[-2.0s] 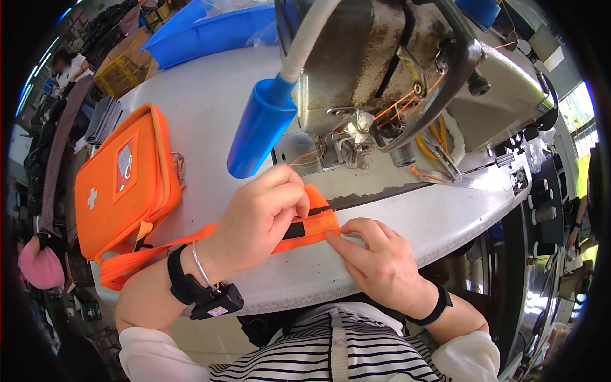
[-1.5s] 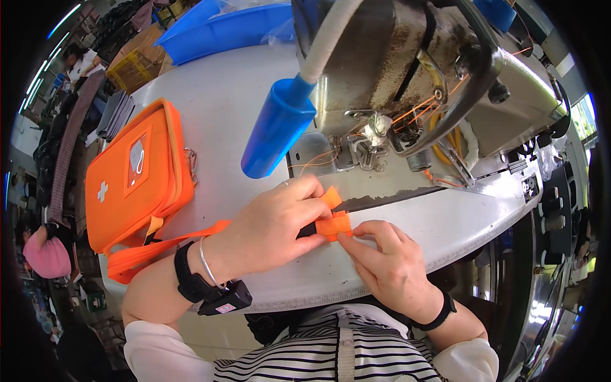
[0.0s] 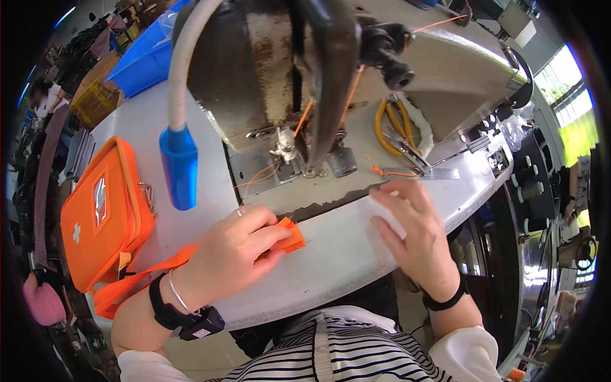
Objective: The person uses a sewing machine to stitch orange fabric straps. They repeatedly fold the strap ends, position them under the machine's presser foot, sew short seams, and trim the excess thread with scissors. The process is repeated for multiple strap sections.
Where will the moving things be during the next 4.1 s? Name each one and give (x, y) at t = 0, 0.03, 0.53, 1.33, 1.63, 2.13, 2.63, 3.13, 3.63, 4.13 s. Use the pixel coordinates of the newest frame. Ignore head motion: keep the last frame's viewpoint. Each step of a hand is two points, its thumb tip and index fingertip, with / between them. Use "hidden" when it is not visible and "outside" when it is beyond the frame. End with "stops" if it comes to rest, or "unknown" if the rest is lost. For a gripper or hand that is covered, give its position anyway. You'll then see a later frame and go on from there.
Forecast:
metal thread snips: (409, 153) (409, 153) (413, 153) (323, 247) stops
left hand: (281, 249)/(288, 236) (279, 250)/(286, 236) (283, 253)/(289, 238) (289, 262)/(297, 252) (290, 262)/(297, 253) (290, 262)/(298, 253) (289, 261)/(297, 254) stops
right hand: (374, 234)/(370, 207) (391, 219)/(390, 192) (418, 163)/(418, 148) (342, 255)/(334, 232) (342, 256)/(334, 233) (341, 256)/(333, 234) (341, 256)/(330, 238) stops

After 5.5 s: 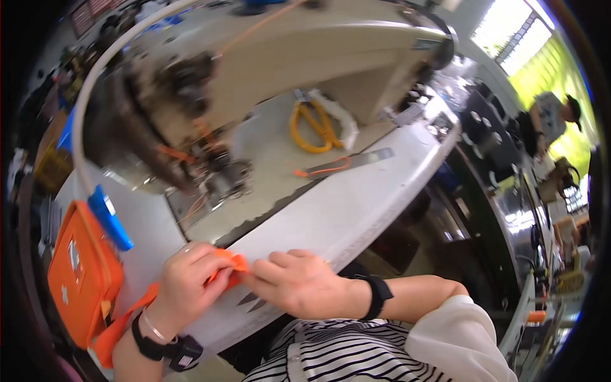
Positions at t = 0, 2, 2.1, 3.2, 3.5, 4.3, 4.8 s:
metal thread snips: (256, 299) (242, 261) (245, 256) (277, 197) stops
left hand: (225, 270)/(229, 265) (229, 277)/(228, 271) (227, 275)/(226, 270) (223, 279)/(218, 279) (226, 280)/(216, 281) (202, 249)/(188, 246) (213, 255)/(204, 250)
right hand: (271, 292)/(249, 277) (257, 261)/(270, 254) (260, 257)/(273, 247) (281, 264)/(283, 257) (241, 286)/(244, 280) (236, 246)/(237, 240) (231, 252)/(233, 241)

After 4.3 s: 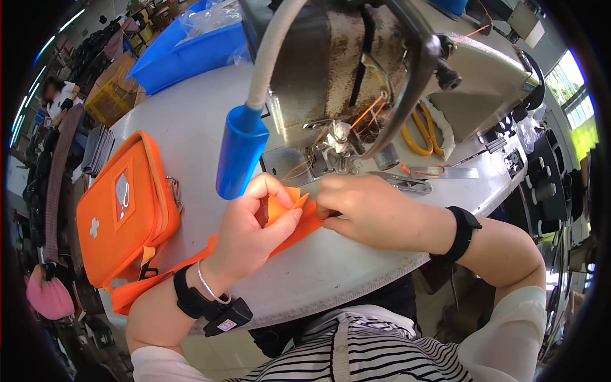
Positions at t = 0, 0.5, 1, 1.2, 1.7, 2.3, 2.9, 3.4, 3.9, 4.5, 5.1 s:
orange fabric strap: (210, 246) (211, 244) (205, 246) (203, 247) (199, 250) (194, 246) (190, 247) (190, 255) (201, 247) (205, 229) (212, 225)
left hand: (297, 213)/(284, 207) (307, 223)/(299, 215) (287, 201)/(291, 188) (299, 213)/(296, 193) (285, 217)/(291, 212) (282, 225)/(298, 215) (277, 222)/(298, 198) (280, 244)/(287, 211) (285, 234)/(293, 221) (291, 231)/(284, 233) (291, 237)/(288, 236)
right hand: (329, 221)/(331, 215) (331, 225)/(335, 214) (325, 208)/(330, 209) (326, 203)/(330, 209) (326, 209)/(329, 206) (352, 236)/(330, 224) (351, 235)/(336, 223) (352, 239)/(332, 222) (362, 239)/(332, 224) stops

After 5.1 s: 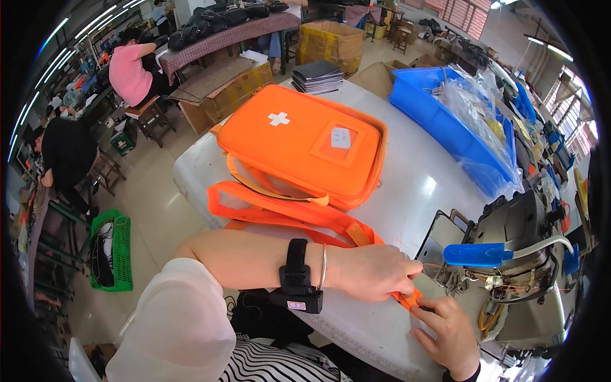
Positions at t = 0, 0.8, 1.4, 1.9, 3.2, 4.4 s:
orange fabric strap: (355, 231) (359, 234) (362, 236) (364, 240) (373, 226) (372, 226)
left hand: (391, 294)/(391, 291) (383, 293)/(400, 300) (382, 291)/(403, 297) (383, 293)/(403, 295) (395, 293)/(415, 285) (406, 286)/(416, 278)
right hand: (416, 335)/(415, 313) (414, 335)/(419, 313) (413, 338)/(415, 316) (408, 340)/(413, 318) (425, 330)/(432, 311) (421, 306)/(429, 302)

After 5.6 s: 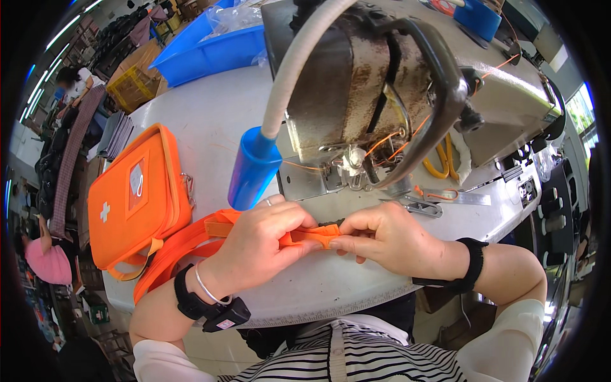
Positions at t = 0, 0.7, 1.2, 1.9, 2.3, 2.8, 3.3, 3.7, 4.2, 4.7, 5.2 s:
left hand: (313, 244)/(305, 231) (318, 253)/(316, 240) (313, 247)/(308, 238) (314, 253)/(305, 231) (310, 249)/(302, 237) (298, 262)/(308, 257) (298, 264)/(305, 261) (297, 266)/(306, 254) (310, 260)/(303, 252) (311, 257)/(305, 248) (312, 254)/(306, 246)
right hand: (334, 247)/(346, 248) (336, 243)/(338, 246) (341, 232)/(337, 243) (335, 231)/(334, 244) (329, 250)/(337, 249) (346, 262)/(348, 249) (350, 273)/(345, 258) (357, 256)/(357, 252) (344, 270)/(337, 245) (342, 272)/(348, 246) (344, 291)/(346, 278)

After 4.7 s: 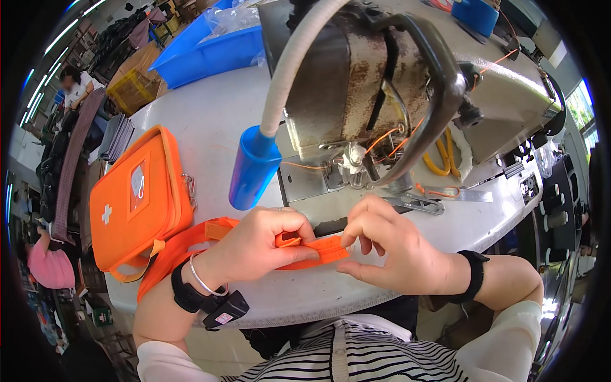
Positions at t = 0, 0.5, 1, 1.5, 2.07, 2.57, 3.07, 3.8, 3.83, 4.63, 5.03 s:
orange fabric strap: (214, 229) (213, 230) (214, 230) (212, 233) (203, 241) (216, 240) (217, 238) (214, 228) (213, 228) (208, 221) (203, 229)
left hand: (313, 256)/(307, 247) (314, 253)/(308, 245) (315, 258)/(307, 246) (305, 250)/(302, 237) (304, 229)/(302, 196) (308, 247)/(327, 222) (312, 247)/(310, 231) (310, 222)/(303, 211) (311, 220)/(303, 211) (300, 215)/(309, 204) (310, 228)/(322, 208)
right hand: (345, 270)/(350, 244) (347, 289)/(348, 277) (341, 260)/(338, 244) (343, 244)/(345, 242) (343, 231)/(343, 235) (338, 228)/(338, 234) (333, 231)/(331, 235) (329, 217)/(329, 214) (329, 216)/(329, 214) (374, 212)/(345, 205) (367, 211)/(356, 202)

